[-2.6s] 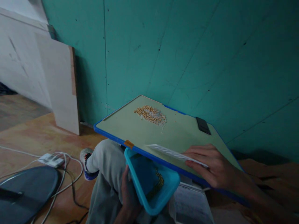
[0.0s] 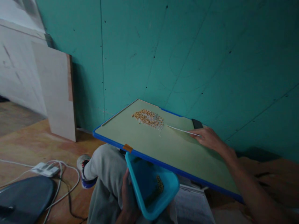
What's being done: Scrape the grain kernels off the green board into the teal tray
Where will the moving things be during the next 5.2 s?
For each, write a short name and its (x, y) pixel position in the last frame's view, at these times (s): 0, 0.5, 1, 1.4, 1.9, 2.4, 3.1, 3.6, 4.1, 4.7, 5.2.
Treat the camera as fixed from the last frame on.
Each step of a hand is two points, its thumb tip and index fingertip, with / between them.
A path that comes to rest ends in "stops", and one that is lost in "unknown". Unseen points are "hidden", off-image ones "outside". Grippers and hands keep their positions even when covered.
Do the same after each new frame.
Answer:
white slotted plastic scraper: (184, 132) (187, 133) (186, 135) (184, 138) (187, 139) (180, 143) (172, 147) (180, 135) (178, 135) (177, 133) (174, 133)
left hand: (137, 171)/(134, 172) (135, 172)/(136, 174) (135, 171)/(135, 168) (136, 169)/(138, 175) (135, 171)/(138, 172) (135, 169)/(139, 172) (135, 169)/(139, 173) stops
right hand: (193, 134)/(186, 134) (192, 137)/(190, 139) (190, 135)/(195, 143) (189, 138)/(197, 146) (191, 138)/(199, 146) (186, 143)/(191, 149) (179, 146)/(185, 151) (183, 136)/(190, 143) (181, 135)/(184, 141) (182, 134)/(184, 141) (179, 131)/(181, 139)

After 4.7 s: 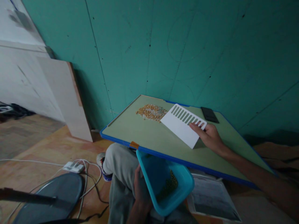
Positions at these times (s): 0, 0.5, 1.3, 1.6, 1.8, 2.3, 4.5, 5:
white slotted plastic scraper: (183, 125) (180, 125) (180, 125) (180, 126) (181, 124) (181, 125) (159, 133) (166, 122)
right hand: (188, 125)/(192, 133) (185, 123)/(188, 130) (187, 120)/(187, 126) (187, 121)/(187, 128) (188, 120)/(189, 126) (187, 120)/(188, 127) (167, 127)/(169, 129) (172, 118)/(172, 121)

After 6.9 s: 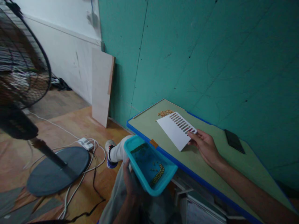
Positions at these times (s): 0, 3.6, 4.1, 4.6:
white slotted plastic scraper: (176, 130) (194, 126) (192, 127) (188, 127)
teal plastic tray: (149, 165) hidden hidden (140, 162)
right hand: (186, 132)/(186, 130) (210, 123)/(208, 130) (206, 124)/(205, 130) (201, 124)/(202, 131)

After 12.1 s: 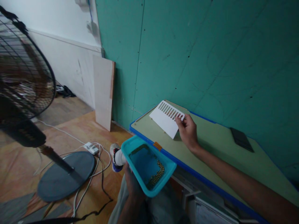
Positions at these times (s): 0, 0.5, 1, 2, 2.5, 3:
white slotted plastic scraper: (166, 118) (161, 120) (157, 123) (152, 126) (153, 126) (169, 123)
teal plastic tray: hidden hidden hidden (141, 160) (149, 164) (147, 163)
right hand: (175, 117)/(178, 119) (170, 119)/(172, 120) (167, 121)/(169, 122) (163, 127)/(166, 128) (165, 128)/(167, 129) (179, 124)/(182, 127)

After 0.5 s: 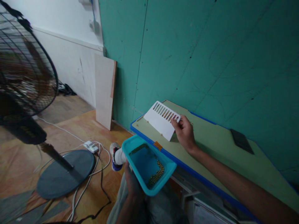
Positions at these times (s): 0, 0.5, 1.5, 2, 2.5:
white slotted plastic scraper: (162, 120) (157, 123) (153, 125) (154, 126) (170, 123)
teal plastic tray: hidden hidden (141, 160) (149, 164) (147, 163)
right hand: (171, 119)/(173, 120) (168, 121)/(170, 122) (164, 127)/(167, 128) (166, 128)/(167, 129) (180, 125)/(183, 127)

